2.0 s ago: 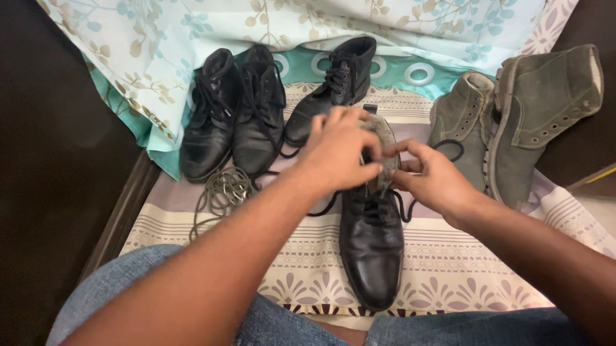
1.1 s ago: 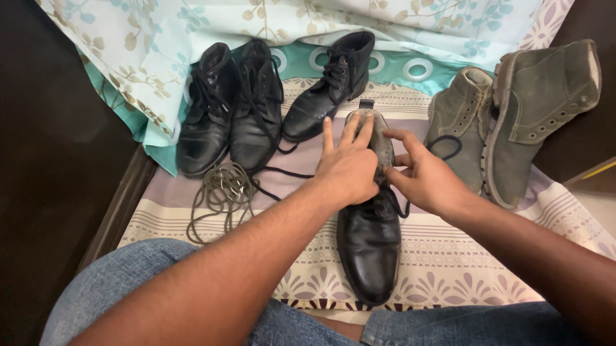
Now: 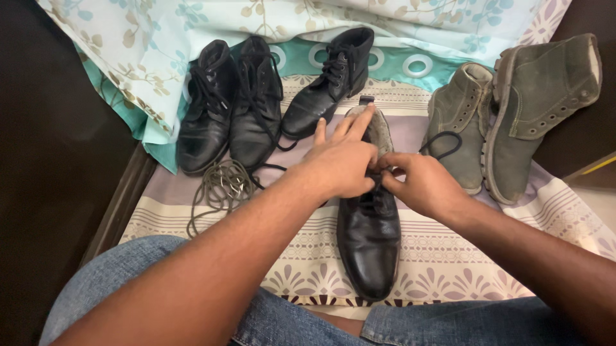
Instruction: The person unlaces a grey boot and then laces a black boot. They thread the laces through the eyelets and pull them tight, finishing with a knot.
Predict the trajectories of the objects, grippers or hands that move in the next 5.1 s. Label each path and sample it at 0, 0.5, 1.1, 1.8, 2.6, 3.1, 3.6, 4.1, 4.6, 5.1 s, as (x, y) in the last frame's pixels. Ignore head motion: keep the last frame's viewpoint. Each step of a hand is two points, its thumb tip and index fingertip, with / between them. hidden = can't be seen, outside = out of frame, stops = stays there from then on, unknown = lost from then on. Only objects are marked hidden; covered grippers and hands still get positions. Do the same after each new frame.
black shoelace: (375, 192) (373, 192) (377, 193) (362, 177) (376, 196) (373, 194) (366, 194) (353, 166) (375, 197) (378, 196)
left hand: (367, 188)/(365, 175) (369, 187)/(369, 171) (365, 180)/(366, 163) (344, 147)/(337, 144) (367, 170)/(364, 153) (372, 167)/(367, 152) (361, 144)/(354, 138) (328, 116)/(319, 110) (372, 171)/(368, 156) (367, 175)/(367, 168)
right hand: (384, 177)/(377, 170) (383, 176)/(376, 153) (384, 179)/(385, 130) (385, 178)/(390, 125) (385, 177)/(390, 121) (386, 178)/(388, 120) (385, 178)/(388, 123) (385, 178)/(388, 122) stops

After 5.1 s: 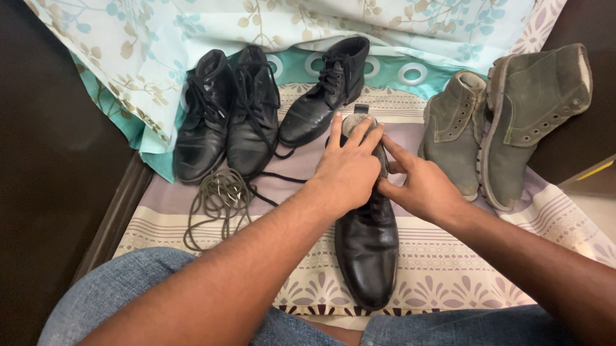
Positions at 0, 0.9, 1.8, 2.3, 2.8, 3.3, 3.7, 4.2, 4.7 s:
black shoelace: (375, 204) (361, 202) (362, 203) (376, 205) (373, 202) (368, 203) (361, 203) (334, 184) (369, 201)
left hand: (365, 183)/(365, 175) (348, 147)/(348, 143) (364, 153)/(359, 133) (367, 181)/(363, 172) (364, 176)/(362, 170) (364, 164)/(361, 150) (357, 151)/(351, 146) (335, 133)/(329, 138) (366, 171)/(364, 159)
right hand: (380, 184)/(385, 126) (383, 184)/(383, 129) (383, 184)/(384, 129) (383, 185)/(383, 127) (384, 181)/(385, 130) (389, 178)/(385, 137) (388, 179)/(384, 138) (388, 180)/(383, 138) (387, 177)/(393, 146)

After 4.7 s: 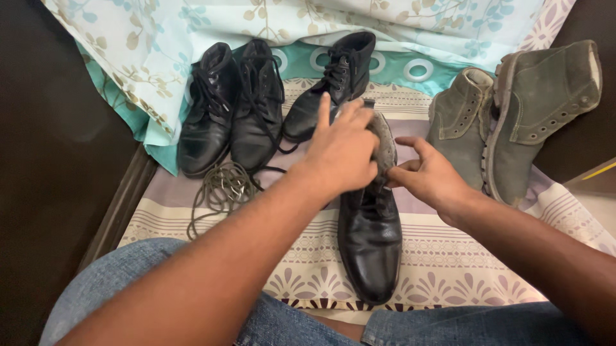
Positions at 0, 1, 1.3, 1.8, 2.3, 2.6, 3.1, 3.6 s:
black shoelace: (373, 197) (310, 180) (302, 194) (316, 207) (316, 207) (272, 188) (374, 190) (379, 187)
left hand: (370, 167)/(369, 155) (286, 75)/(278, 67) (236, 94)/(224, 85) (367, 189)/(345, 174) (367, 180)/(340, 162) (363, 181)/(339, 159) (366, 184)/(342, 161) (361, 180)/(347, 163)
right hand: (391, 173)/(398, 143) (390, 171)/(392, 160) (385, 175)/(394, 132) (370, 200)/(366, 185) (372, 196)/(371, 183) (373, 195)/(377, 183) (388, 183)/(392, 177) (410, 180)/(411, 179)

